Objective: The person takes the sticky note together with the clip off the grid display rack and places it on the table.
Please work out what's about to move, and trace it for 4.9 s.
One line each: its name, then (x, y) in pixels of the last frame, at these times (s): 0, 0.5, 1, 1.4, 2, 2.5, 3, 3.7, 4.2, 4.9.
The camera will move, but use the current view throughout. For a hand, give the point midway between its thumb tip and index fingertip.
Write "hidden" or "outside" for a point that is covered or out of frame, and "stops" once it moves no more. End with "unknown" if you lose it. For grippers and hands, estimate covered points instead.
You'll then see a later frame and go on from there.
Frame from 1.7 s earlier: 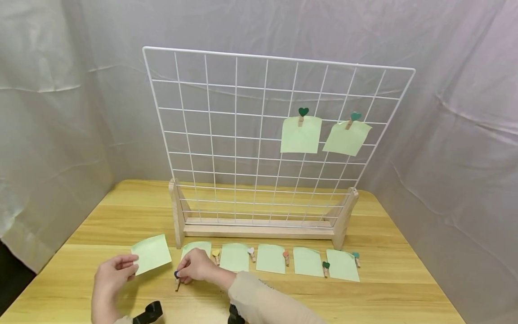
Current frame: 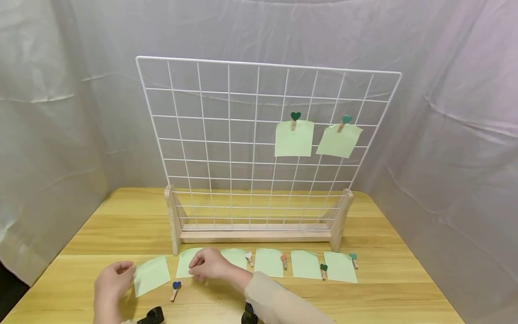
left hand: (135, 265) (153, 251) (171, 244) (184, 239) (206, 233) (218, 226) (229, 220) (242, 210) (248, 201) (253, 190)
right hand: (191, 271) (198, 263) (210, 254) (219, 244) (231, 232) (239, 224) (245, 215) (255, 203) (263, 189) (269, 176)

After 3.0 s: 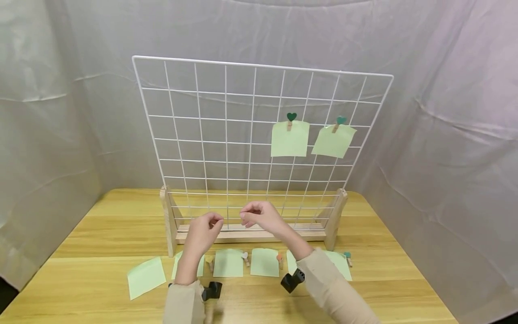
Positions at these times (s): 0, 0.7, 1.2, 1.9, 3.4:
left hand: (225, 220) (239, 210) (244, 201) (250, 190) unknown
right hand: (242, 215) (252, 202) (259, 189) (266, 176) unknown

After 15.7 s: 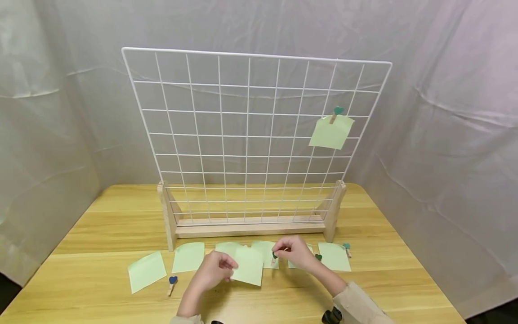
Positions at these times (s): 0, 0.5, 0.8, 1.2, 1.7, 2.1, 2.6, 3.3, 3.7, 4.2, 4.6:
light green sticky note: (248, 265) (239, 279) (234, 284) (230, 290) (227, 295) (228, 297) (232, 298) stops
dark green heart clip: (274, 258) (269, 269) (266, 276) (264, 281) (263, 287) stops
left hand: (236, 270) (227, 280) (221, 285) (216, 292) (215, 300) (213, 294) (220, 272) (235, 257) (241, 252) (248, 246) (252, 239)
right hand: (276, 253) (269, 262) (266, 270) (264, 274) (261, 279) (262, 279) (267, 270) (275, 254) (278, 247) (282, 236) (286, 227)

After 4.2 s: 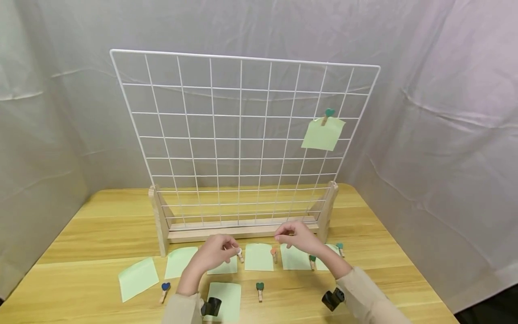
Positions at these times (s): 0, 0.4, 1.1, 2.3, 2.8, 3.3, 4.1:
left hand: (242, 249) (246, 242) (256, 229) (274, 201) (281, 191) (289, 178) unknown
right hand: (276, 238) (280, 228) (286, 211) (306, 179) (312, 170) (321, 158) unknown

